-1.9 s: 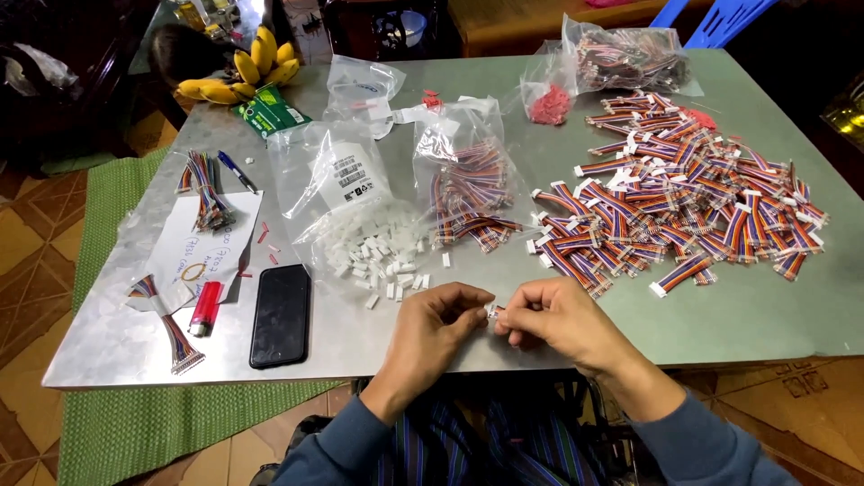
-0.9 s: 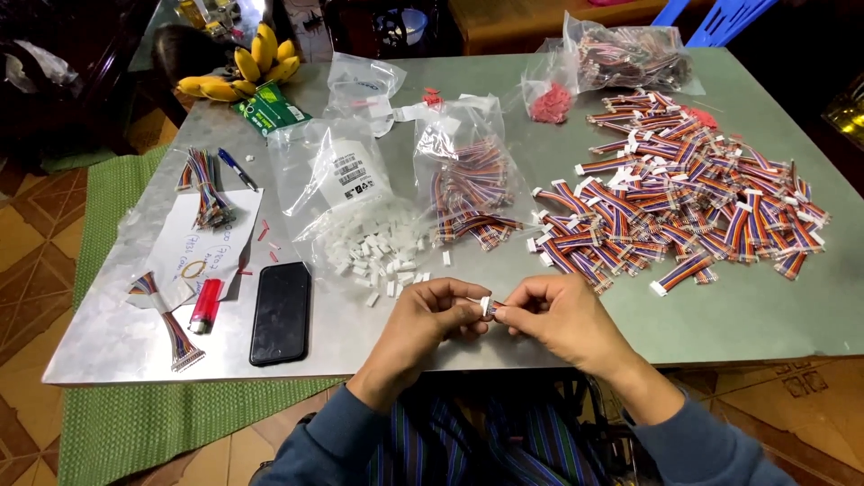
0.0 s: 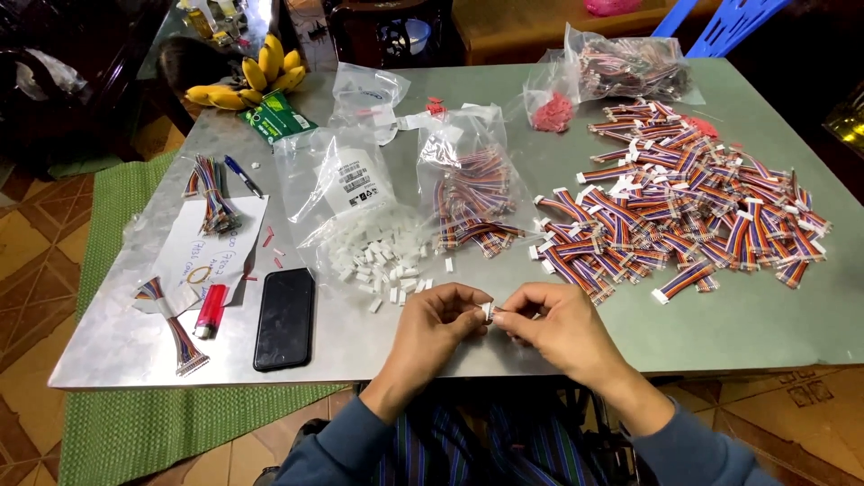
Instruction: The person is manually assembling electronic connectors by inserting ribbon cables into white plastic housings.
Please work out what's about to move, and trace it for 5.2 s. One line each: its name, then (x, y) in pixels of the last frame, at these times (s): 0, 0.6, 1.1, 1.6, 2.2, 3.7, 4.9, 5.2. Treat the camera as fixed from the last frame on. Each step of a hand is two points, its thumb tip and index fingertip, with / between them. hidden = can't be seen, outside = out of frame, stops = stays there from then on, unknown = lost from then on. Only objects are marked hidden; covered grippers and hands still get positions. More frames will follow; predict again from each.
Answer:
left hand: (484, 315)/(488, 302) (486, 314)/(491, 301) (482, 313)/(487, 301) (479, 313)/(488, 302) (482, 296)/(488, 303) (482, 292)/(478, 314) stops

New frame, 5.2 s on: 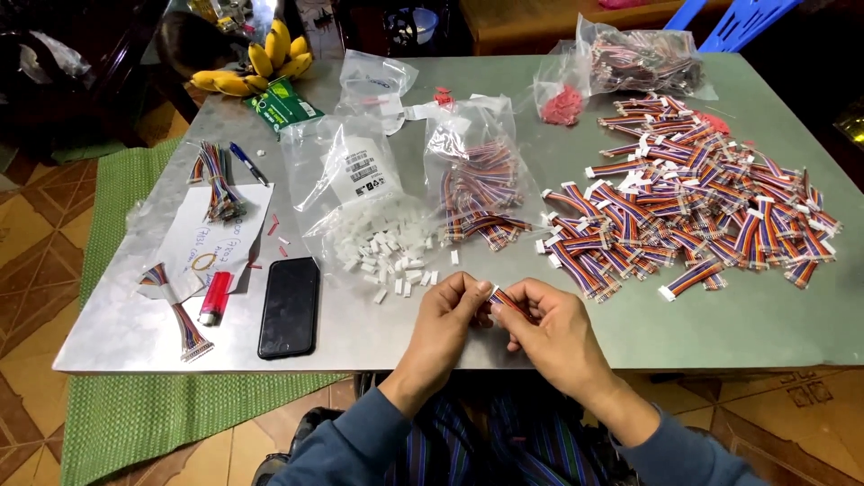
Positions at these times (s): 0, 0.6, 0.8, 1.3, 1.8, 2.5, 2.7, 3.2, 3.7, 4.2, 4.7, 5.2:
multicolored ribbon cable with white connector: (509, 302) (514, 324) (507, 304) (512, 326) (521, 330) (560, 299) (560, 299) (568, 300) (544, 328) (547, 316) (540, 316) (592, 273)
multicolored ribbon cable: hidden hidden hidden hidden hidden hidden hidden (492, 251) (498, 284) (505, 289) (507, 291) (489, 282)
left hand: (486, 282)/(488, 304) (492, 287)/(487, 308) (496, 285)/(490, 306) (489, 282)/(482, 305) (492, 284)/(490, 303) (512, 230)/(515, 222) (513, 226)/(517, 224) (489, 246)/(498, 248) (501, 293)/(504, 306) (501, 293)/(495, 313) (504, 298)/(497, 317) (485, 305)/(461, 302)
right hand: (491, 309)/(492, 317) (496, 308)/(501, 327) (500, 306)/(501, 314) (495, 311)/(496, 320) (500, 310)/(501, 316) (528, 284)/(537, 296) (529, 283)/(537, 294) (530, 288)/(537, 299) (510, 316)/(515, 326) (506, 312)/(512, 327) (505, 315)/(516, 336) (557, 266)/(563, 257)

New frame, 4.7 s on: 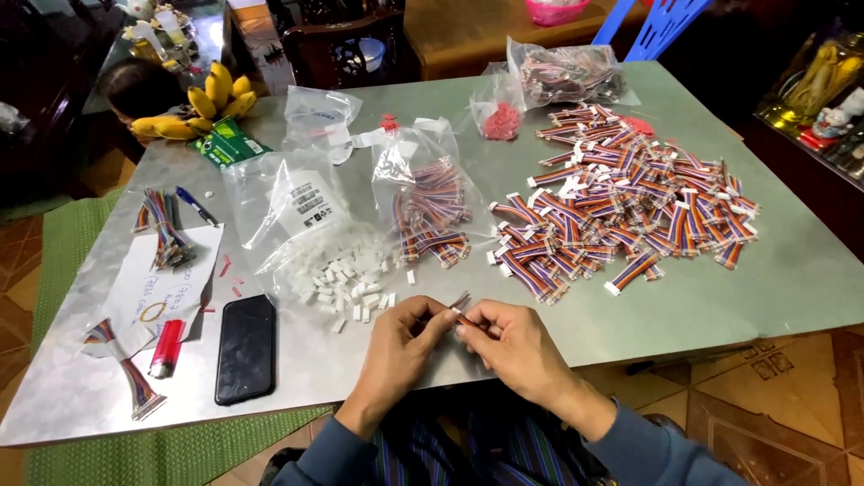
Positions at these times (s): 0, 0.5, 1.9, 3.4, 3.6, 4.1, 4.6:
multicolored ribbon cable with white connector: (474, 327) (527, 278) (509, 290) stops
multicolored ribbon cable: (458, 304) (440, 297) (468, 315) (449, 324) (448, 321) (463, 307) (461, 308)
left hand: (455, 311)/(451, 330) (439, 321)/(415, 320) (467, 336)/(463, 354) (445, 316)/(441, 325) (443, 315)/(441, 331) (436, 293)/(414, 291) (414, 281)/(410, 280)
right hand: (458, 327)/(471, 347) (503, 274)/(508, 266) (458, 321)/(469, 331) (450, 335)/(446, 335) (448, 328)/(446, 337) (462, 310)/(462, 318) (458, 312)/(460, 319)

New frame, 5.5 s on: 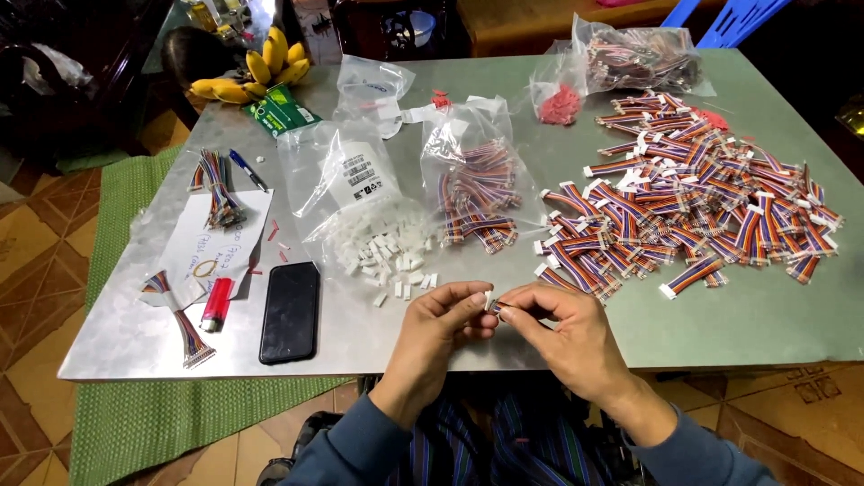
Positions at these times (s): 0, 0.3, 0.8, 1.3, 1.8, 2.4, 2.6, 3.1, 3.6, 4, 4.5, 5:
multicolored ribbon cable: (501, 309) (503, 311) (504, 310) (510, 317) (509, 317) (506, 316) (512, 317) (509, 316) (503, 315) (504, 312) (499, 313) (515, 331)
white plastic connector housing: (487, 300) (490, 302) (493, 305) (498, 312) (497, 314) (496, 312) stops
left hand: (485, 299)/(491, 290) (487, 299)/(494, 292) (490, 303)/(497, 295) (495, 310)/(500, 303) (498, 317)/(499, 303) (493, 315)/(496, 302) (492, 313)/(494, 298) (494, 315)/(496, 302) (490, 313)/(493, 303) (492, 308)/(497, 297) (491, 296)/(494, 308) (487, 291)/(483, 321)
right hand: (503, 312)/(496, 318) (506, 313)/(499, 318) (508, 310)/(504, 324) (513, 315)/(512, 334) (511, 324)/(511, 334) (508, 320)/(502, 325) (503, 327)/(505, 331) (500, 324)/(504, 328) (499, 322)/(498, 324) (508, 316)/(500, 315) (500, 314)/(494, 319) (500, 312)/(499, 323)

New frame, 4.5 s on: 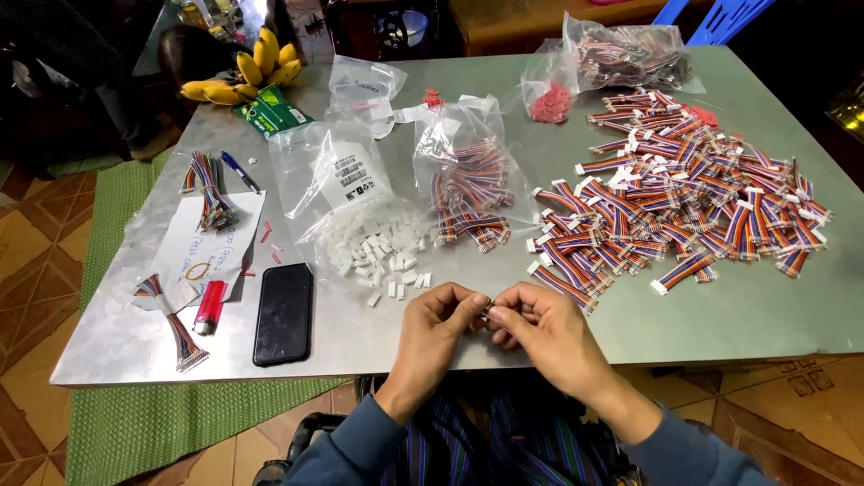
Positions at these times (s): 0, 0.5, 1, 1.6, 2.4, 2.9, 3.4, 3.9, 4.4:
multicolored ribbon cable: (491, 311) (508, 328) (493, 315) (528, 316) (537, 308) (538, 310) (536, 308) (498, 317) (500, 323)
white plastic connector housing: (486, 308) (485, 305) (496, 297) (508, 287) (516, 274) (519, 274) (517, 278) hidden hidden
multicolored ribbon cable: hidden hidden hidden hidden hidden (501, 229) (439, 219) (483, 297) (485, 298)
left hand: (483, 293)/(487, 306) (480, 289)/(475, 319) (486, 295)/(486, 316) (497, 285)/(496, 295) (488, 228)/(490, 220) (495, 243)/(504, 229) (458, 218)/(453, 208) (479, 304)/(482, 319) (484, 303)/(480, 324)
right hand: (493, 312)/(487, 317) (492, 309)/(491, 320) (490, 314)/(491, 324) (509, 298)/(511, 312) (518, 285)/(517, 294) (515, 288)/(515, 287) (515, 289)/(513, 287) (489, 323)/(485, 321) (489, 319)/(495, 334)

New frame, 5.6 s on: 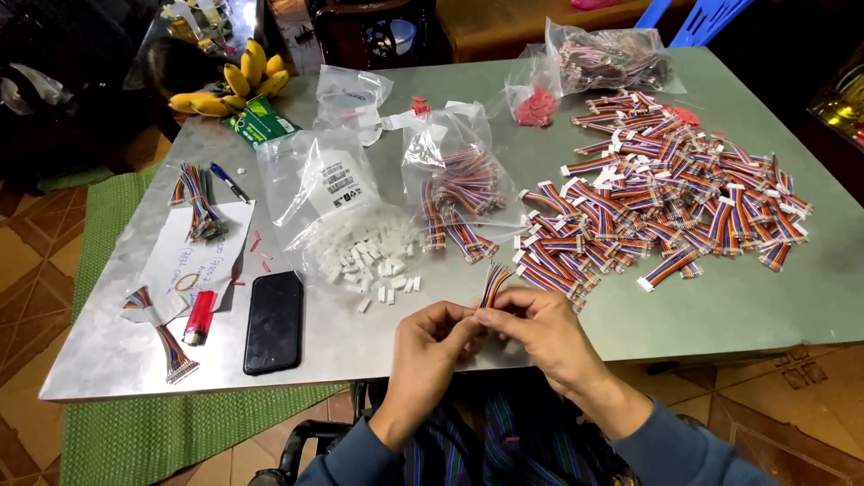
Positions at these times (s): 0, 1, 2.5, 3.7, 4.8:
multicolored ribbon cable: (491, 292) (503, 322) (471, 310) (485, 296) (485, 306)
left hand: (479, 314)/(482, 330) (496, 335)/(496, 335) (469, 305)/(466, 316) (472, 306)/(470, 293) (466, 296)/(478, 288)
right hand: (477, 314)/(482, 323) (491, 302)/(509, 320) (473, 315)/(473, 326) (491, 301)/(489, 310) (488, 309)/(484, 316)

